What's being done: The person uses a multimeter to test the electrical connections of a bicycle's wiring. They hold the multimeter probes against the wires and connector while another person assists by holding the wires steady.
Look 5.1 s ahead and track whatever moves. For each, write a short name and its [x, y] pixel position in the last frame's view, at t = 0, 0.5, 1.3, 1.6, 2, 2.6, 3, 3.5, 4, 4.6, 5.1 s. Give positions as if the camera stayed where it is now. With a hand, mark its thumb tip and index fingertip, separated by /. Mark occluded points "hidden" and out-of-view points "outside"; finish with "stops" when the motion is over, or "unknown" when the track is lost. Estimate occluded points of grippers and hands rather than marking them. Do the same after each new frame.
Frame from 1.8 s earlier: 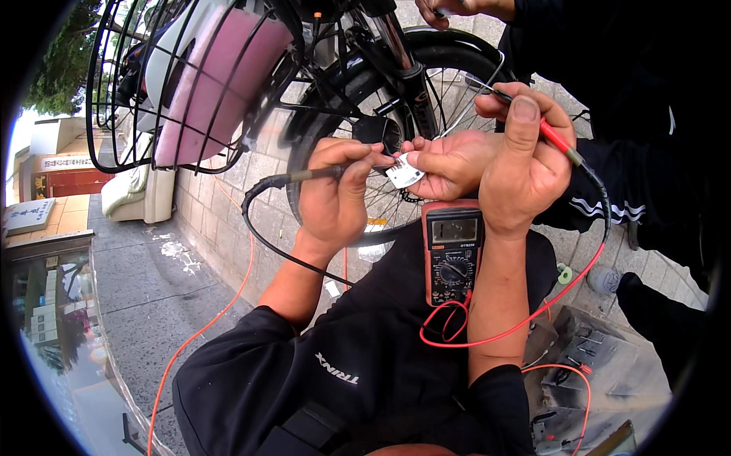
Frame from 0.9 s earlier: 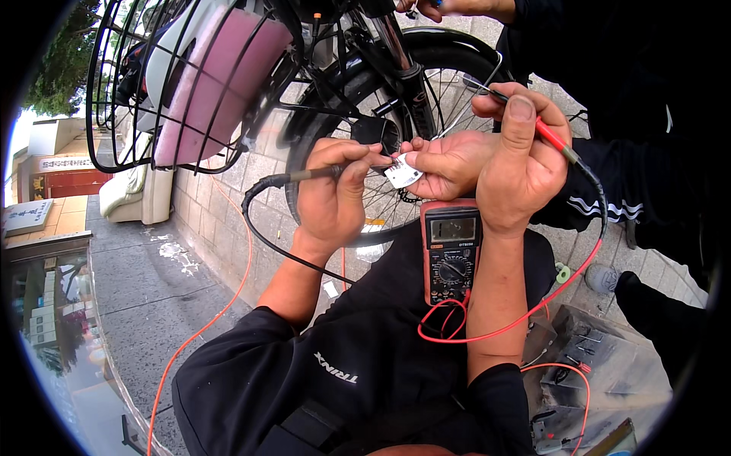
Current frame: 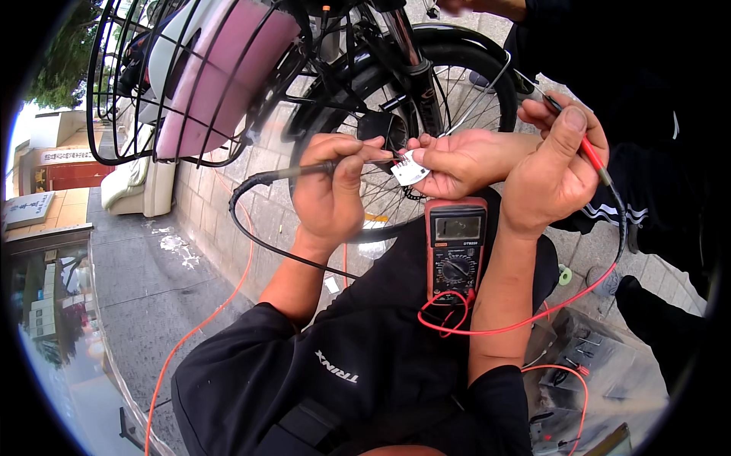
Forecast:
red multimeter probe: [584, 145] [571, 132] [545, 140] [503, 149] [505, 145] [520, 137] [541, 98] [500, 49] [491, 46] [488, 47] [491, 42]
black multimeter probe: [318, 168] [310, 172] [313, 171] [319, 169] [326, 169] [332, 167] [327, 170] [333, 171] stops
left hand: [356, 158]/[358, 146] [345, 162]/[348, 143] [353, 157]/[354, 144] [357, 159]/[359, 143] [367, 159]/[368, 146] [368, 158]/[371, 146] [372, 160]/[373, 151] stops
right hand: [570, 110]/[551, 99] [550, 97]/[540, 89] [519, 110]/[508, 102] [467, 133]/[468, 123] [467, 131]/[467, 121] [480, 117]/[486, 107] [519, 76]/[516, 54] [470, 35]/[478, 26] [465, 32]/[470, 26] stops

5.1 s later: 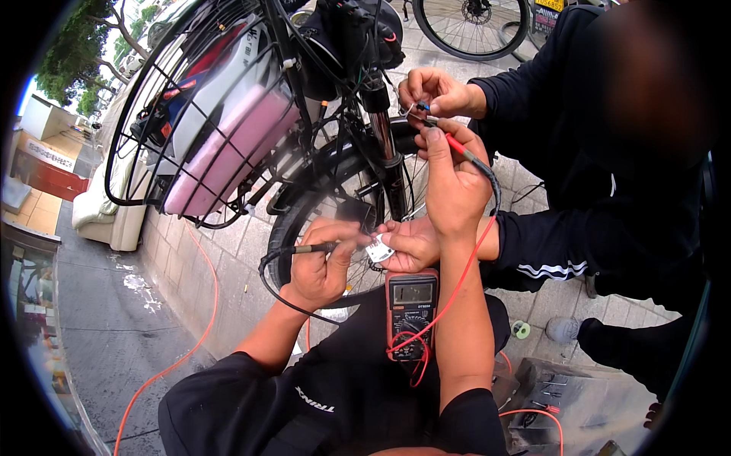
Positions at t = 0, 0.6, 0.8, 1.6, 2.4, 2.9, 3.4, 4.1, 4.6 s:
red multimeter probe: [455, 144] hidden hidden [475, 154] [417, 217] [422, 206] [472, 168] [461, 158] [457, 149]
right hand: [434, 133]/[437, 126] [439, 121]/[440, 114] [439, 122]/[440, 114] [451, 141]/[454, 136] [397, 229]/[398, 224] [403, 218]/[401, 214] [448, 157]/[453, 141] [437, 141]/[437, 128] [432, 134]/[430, 125]

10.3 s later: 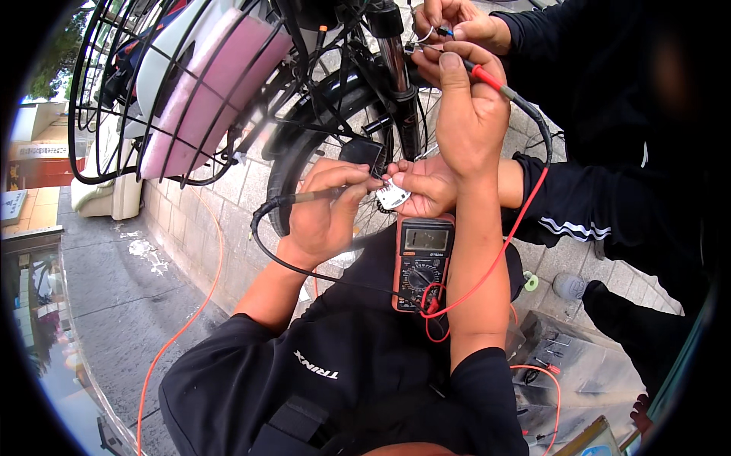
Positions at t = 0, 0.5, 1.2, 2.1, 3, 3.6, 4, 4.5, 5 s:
left hand: [361, 185]/[365, 174] [362, 186]/[364, 178] [361, 183]/[364, 174] [360, 183]/[364, 172] [362, 183]/[365, 177] [361, 184]/[367, 179] [364, 186]/[368, 180] [360, 180]/[364, 171] [349, 184]/[348, 170]
right hand: [452, 53]/[443, 48] [453, 57]/[444, 52] [447, 55]/[442, 47] [444, 56]/[440, 48] [439, 61]/[430, 55] [449, 56]/[443, 50] [445, 60]/[440, 53] [454, 53]/[447, 45] [453, 56]/[447, 44]

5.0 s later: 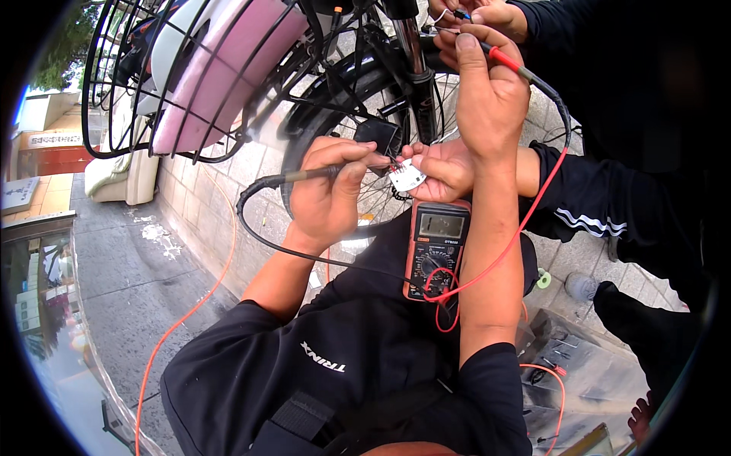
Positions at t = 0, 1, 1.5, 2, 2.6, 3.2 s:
black multimeter probe: [320, 172] [331, 187] [339, 189] [342, 188] [358, 169] [359, 169]
left hand: [363, 163]/[363, 150] [374, 174]/[373, 157] [386, 176]/[385, 158] [387, 174]/[386, 157] [398, 164]/[398, 139] [399, 167]/[398, 140]

